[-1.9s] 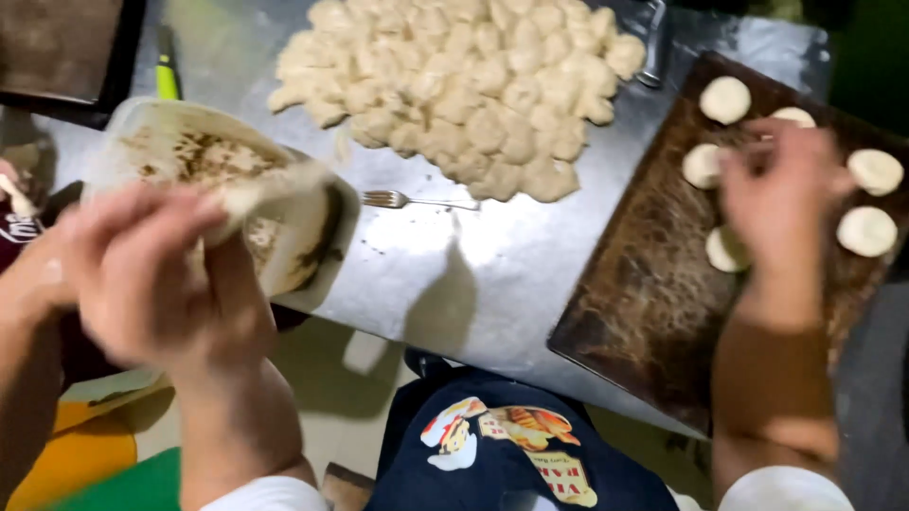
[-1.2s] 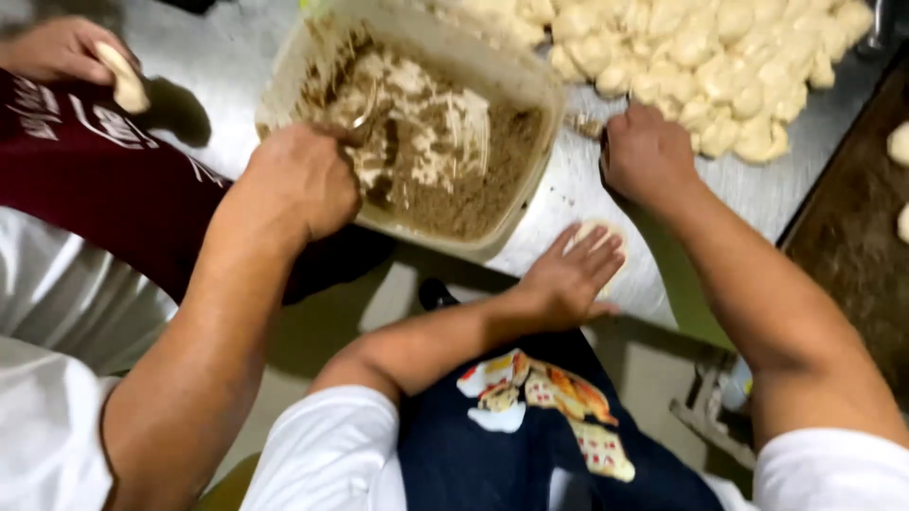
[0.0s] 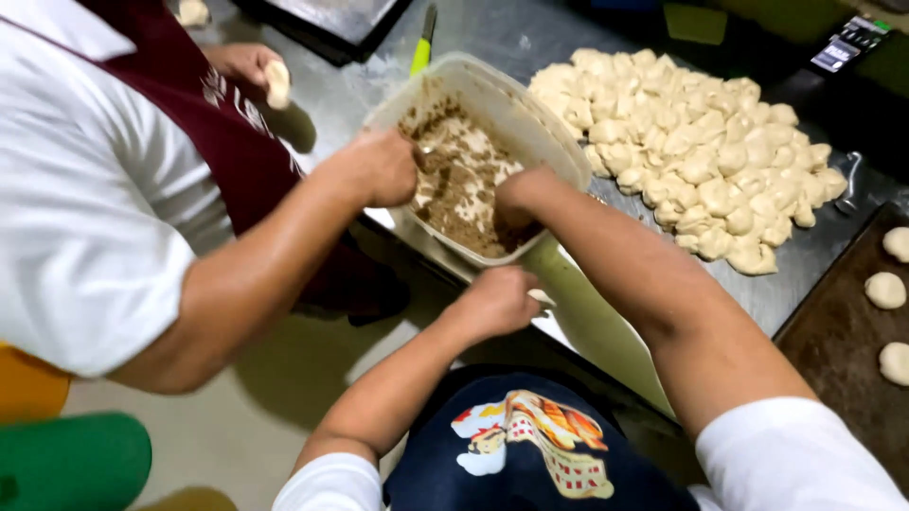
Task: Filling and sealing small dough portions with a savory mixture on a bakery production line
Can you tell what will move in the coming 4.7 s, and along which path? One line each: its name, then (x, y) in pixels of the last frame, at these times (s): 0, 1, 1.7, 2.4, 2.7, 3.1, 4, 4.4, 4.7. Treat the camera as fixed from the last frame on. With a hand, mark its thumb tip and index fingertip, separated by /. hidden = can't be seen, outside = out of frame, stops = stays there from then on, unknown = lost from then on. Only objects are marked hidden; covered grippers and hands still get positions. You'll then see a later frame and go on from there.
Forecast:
small dough portion: (540, 297) (702, 282) (669, 332) (648, 348) (641, 327) (642, 333) (895, 393) outside outside
left hand: (535, 304)/(536, 298) (678, 279)/(688, 272) (660, 329)/(669, 309) (636, 348)/(646, 316) (620, 327)/(622, 314) (632, 334)/(626, 334) (694, 195)/(698, 176) (729, 175)/(739, 172) (731, 212)/(767, 203)
right hand: (494, 229)/(506, 211) (727, 376)/(731, 324) (665, 351)/(686, 327) (654, 345)/(653, 344) (634, 341)/(639, 313) (654, 343)/(647, 346) outside outside (730, 297)/(732, 278)

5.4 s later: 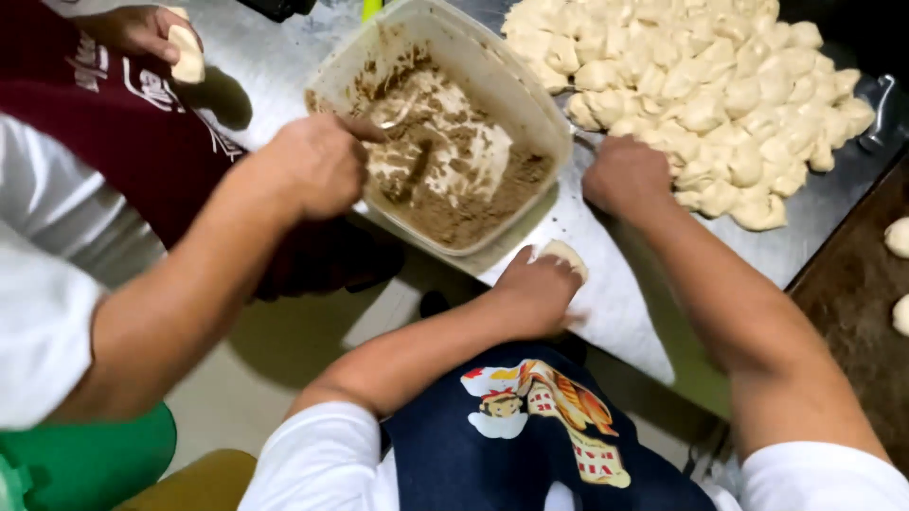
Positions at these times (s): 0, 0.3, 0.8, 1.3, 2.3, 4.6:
metal fork: (582, 141) (513, 89) (490, 202) (606, 225) (667, 213) hidden
small dough portion: (564, 260) (587, 285) (516, 277) (549, 224) (620, 310) outside
left hand: (586, 314)/(581, 273) (571, 280)/(575, 268) (501, 283)/(508, 278) (555, 238)/(554, 218) (620, 340)/(629, 302) (733, 57)/(728, 46)
right hand: (606, 158)/(615, 157) (565, 111)/(559, 104) (517, 188)/(515, 193) (652, 248)/(638, 234) (633, 320)/(636, 315) (902, 317)/outside

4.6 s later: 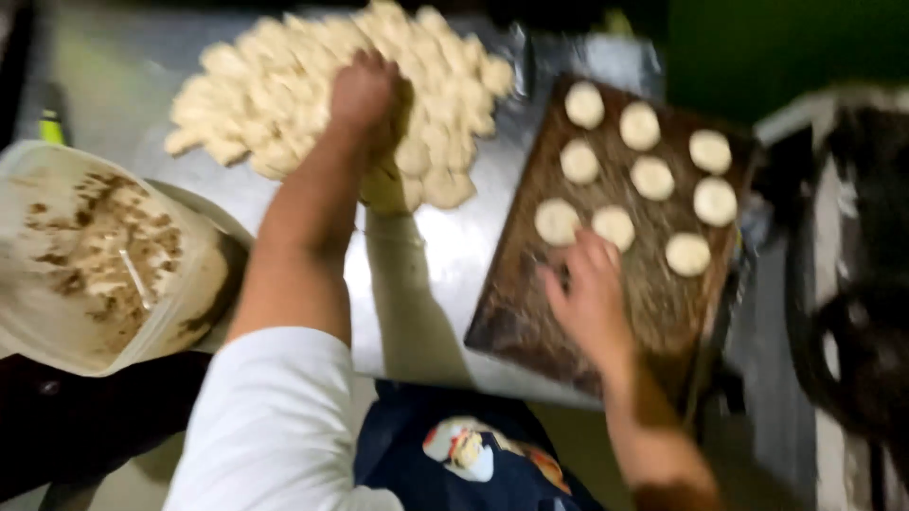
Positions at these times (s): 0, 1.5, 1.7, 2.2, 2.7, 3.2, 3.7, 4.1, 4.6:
metal fork: hidden (47, 317) (81, 324) (11, 366) (350, 232) (329, 234) (365, 220) (353, 237) (287, 275)
small dough portion: hidden hidden (212, 359) (58, 381) (234, 371) (240, 387) (256, 389) (297, 391) (279, 365)
left hand: (394, 72)/(386, 65) (295, 329)/(290, 315) (210, 375)/(205, 355) (54, 409)/(54, 384) (220, 385)/(232, 362) (225, 394)/(248, 378) (243, 398)/(259, 382) (284, 398)/(294, 380) (265, 374)/(273, 358)
right hand: (551, 256)/(558, 244) (113, 283)/(135, 287) (133, 304)/(157, 297) (127, 324)/(89, 327) (388, 255)/(381, 235) (366, 259)/(357, 241) (390, 248)/(388, 230) (380, 268)/(374, 238) (314, 297)/(312, 272)

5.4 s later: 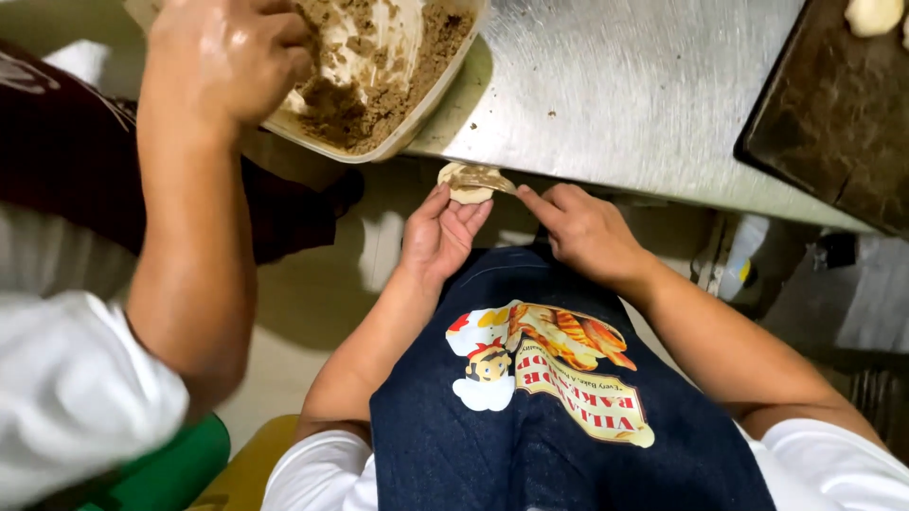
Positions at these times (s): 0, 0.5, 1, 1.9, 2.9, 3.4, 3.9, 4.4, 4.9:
metal fork: (497, 185) (551, 120) (485, 189) (637, 153) outside stops
small dough portion: (469, 182) (461, 182) (456, 202) (508, 134) (615, 148) (620, 127) (617, 149) (887, 72) (887, 72)
left hand: (449, 184)/(454, 175) (455, 192)/(455, 183) (442, 209)/(445, 197) (495, 150)/(521, 127) (633, 156)/(634, 141) (624, 117)/(625, 113) (664, 68)/(677, 46) outside outside
right hand: (548, 217)/(523, 191) (605, 168)/(578, 128) (548, 212)/(519, 197) (685, 175)/(664, 159) (658, 153)/(647, 137) (641, 129)/(652, 114) (674, 148)/(680, 114) outside outside

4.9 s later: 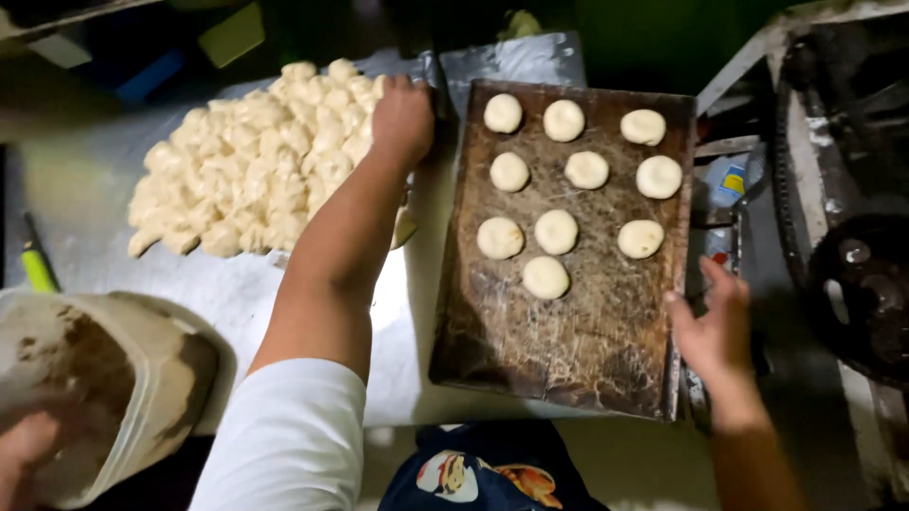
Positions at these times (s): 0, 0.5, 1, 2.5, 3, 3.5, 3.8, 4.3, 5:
metal fork: (335, 274) (335, 274) (335, 274) (335, 274) (335, 274) (335, 274) (333, 261) (312, 246) (268, 275)
small dough portion: hidden (322, 352) (215, 475) (292, 483) (280, 477) (261, 490) (262, 464) (247, 401) (234, 446)
left hand: (419, 99)/(422, 96) (301, 346)/(316, 330) (203, 462)/(215, 448) (293, 455)/(303, 448) (288, 456)/(296, 448) (268, 459)/(269, 466) (267, 466)/(275, 447) (304, 427)/(259, 394) (227, 455)/(232, 438)
right hand: (670, 295)/(703, 259) (576, 311)/(562, 249) (384, 398)/(384, 348) outside unknown

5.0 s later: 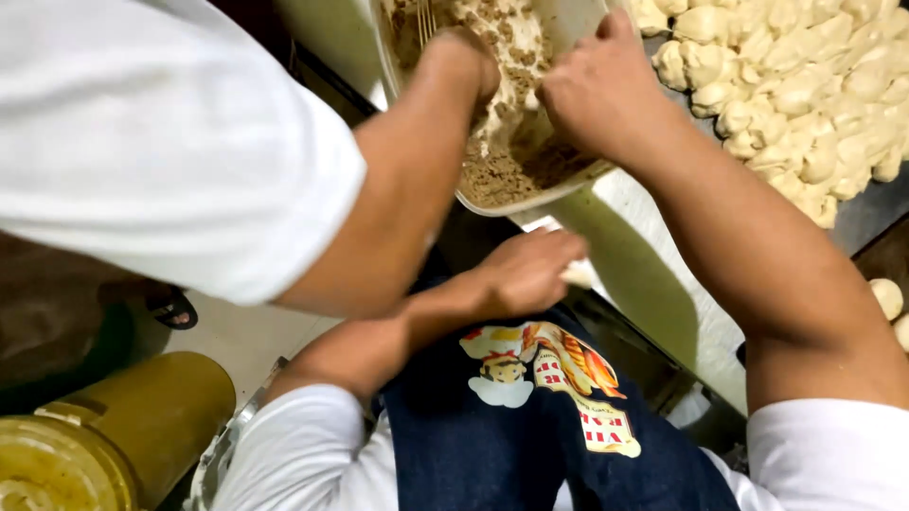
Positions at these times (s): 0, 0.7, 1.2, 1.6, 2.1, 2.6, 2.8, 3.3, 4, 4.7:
metal fork: (682, 140) (657, 135) (655, 207) (675, 189) (675, 189) (675, 189) (675, 189) (675, 189) (675, 161) (737, 94)
small dough portion: (577, 274) (595, 219) (693, 219) (709, 241) (682, 298) (692, 286) (685, 288) outside outside hidden
small dough portion: hidden hidden hidden hidden hidden hidden hidden hidden (646, 303) (625, 208)
left hand: (560, 275)/(571, 263) (574, 218)/(581, 202) (646, 209)/(644, 195) (679, 246)/(690, 204) (668, 292)/(684, 275) (662, 276)/(662, 272) (669, 259)/(670, 261) (774, 153)/(810, 145) (638, 298)/(648, 282) (623, 251)/(637, 215)
right hand: (547, 92)/(580, 117) (731, 171)/(706, 154) (720, 269)/(723, 247) (681, 280)/(721, 231) (680, 318)/(671, 297) (683, 285)/(684, 286) (673, 286)/(680, 265) outside (713, 221)/(722, 210) (748, 123)/(746, 134)

